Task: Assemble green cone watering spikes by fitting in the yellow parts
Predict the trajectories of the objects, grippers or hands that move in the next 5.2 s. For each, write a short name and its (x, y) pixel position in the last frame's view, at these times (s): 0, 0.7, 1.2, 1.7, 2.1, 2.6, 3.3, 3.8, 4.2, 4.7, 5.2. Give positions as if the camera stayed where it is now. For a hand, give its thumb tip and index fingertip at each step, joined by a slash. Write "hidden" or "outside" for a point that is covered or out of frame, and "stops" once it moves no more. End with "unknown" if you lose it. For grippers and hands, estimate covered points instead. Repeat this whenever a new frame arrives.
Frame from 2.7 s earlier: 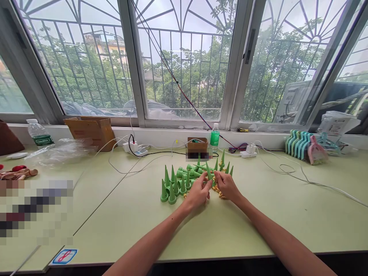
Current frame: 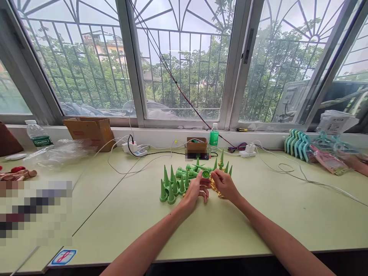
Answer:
green cone watering spike: (205, 174) (206, 176) (206, 176) (204, 176) (203, 175) (203, 175) (202, 175) (210, 180) (213, 185) (206, 176) (206, 174)
left hand: (202, 171)/(212, 183) (211, 178)/(209, 181) (212, 182)/(209, 179) (208, 177)/(205, 178) (206, 176)/(204, 177) (206, 180)/(206, 177) (201, 170)/(200, 176) (207, 173)/(207, 182) (214, 180)/(208, 182) (214, 181)/(208, 179) (204, 171)/(204, 180)

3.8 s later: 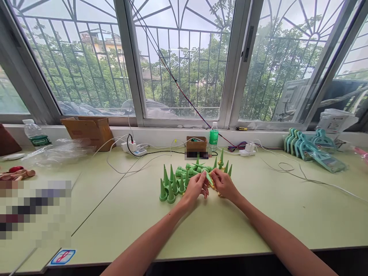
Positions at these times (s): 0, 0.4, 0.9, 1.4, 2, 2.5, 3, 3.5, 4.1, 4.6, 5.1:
green cone watering spike: (209, 179) (213, 184) (206, 175) (206, 173) (208, 178) (207, 172) (208, 169) (207, 175) (212, 185) (208, 177) (207, 175)
left hand: (207, 172)/(207, 182) (214, 179)/(208, 181) (213, 181)/(207, 179) (204, 170)/(204, 179) (207, 173)/(207, 180) (212, 179)/(210, 176) (208, 174)/(207, 177) (205, 170)/(208, 183) (213, 178)/(208, 176) stops

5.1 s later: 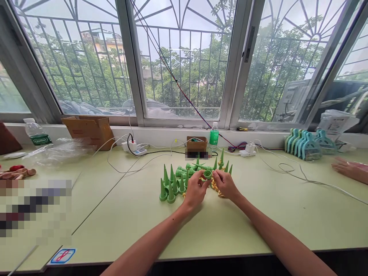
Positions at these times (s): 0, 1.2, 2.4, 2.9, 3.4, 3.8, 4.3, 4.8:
green cone watering spike: (208, 175) (205, 179) (206, 171) (206, 171) (207, 173) (209, 176) (214, 187) (207, 176)
left hand: (212, 179)/(210, 177) (206, 172)/(205, 181) (210, 177)/(208, 172) (211, 177)/(208, 174) (206, 171)/(207, 184) (208, 171)/(210, 183) (214, 180)/(209, 179) (214, 179)/(208, 176)
right hand: (213, 172)/(218, 181) (210, 175)/(209, 180) (211, 173)/(216, 182) (211, 173)/(217, 182) (212, 172)/(213, 178) (212, 173)/(214, 179) (213, 173)/(218, 181) (212, 172)/(218, 181)

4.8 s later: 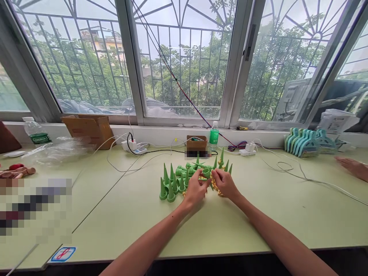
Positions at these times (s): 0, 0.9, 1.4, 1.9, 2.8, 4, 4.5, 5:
green cone watering spike: (207, 176) (208, 177) (208, 170) (209, 170) (212, 184) (211, 186) (209, 185) (207, 186)
left hand: (213, 179)/(208, 175) (206, 171)/(208, 180) (213, 178)/(210, 172) (208, 173)/(206, 175) (212, 175)/(208, 180) stops

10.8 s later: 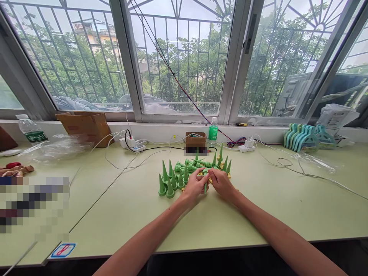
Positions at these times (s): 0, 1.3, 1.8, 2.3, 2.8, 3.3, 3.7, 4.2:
green cone watering spike: (205, 186) (207, 194) stops
left hand: (211, 173)/(208, 170) (208, 184)/(207, 179) (206, 177)/(206, 177) (207, 176)/(208, 177) (208, 177)/(208, 177) stops
right hand: (210, 171)/(212, 181) (213, 168)/(214, 173) (212, 172)/(210, 174) (213, 173)/(210, 174) (213, 173)/(211, 176) (212, 173)/(211, 176) (212, 169)/(211, 172) (209, 170)/(209, 174)

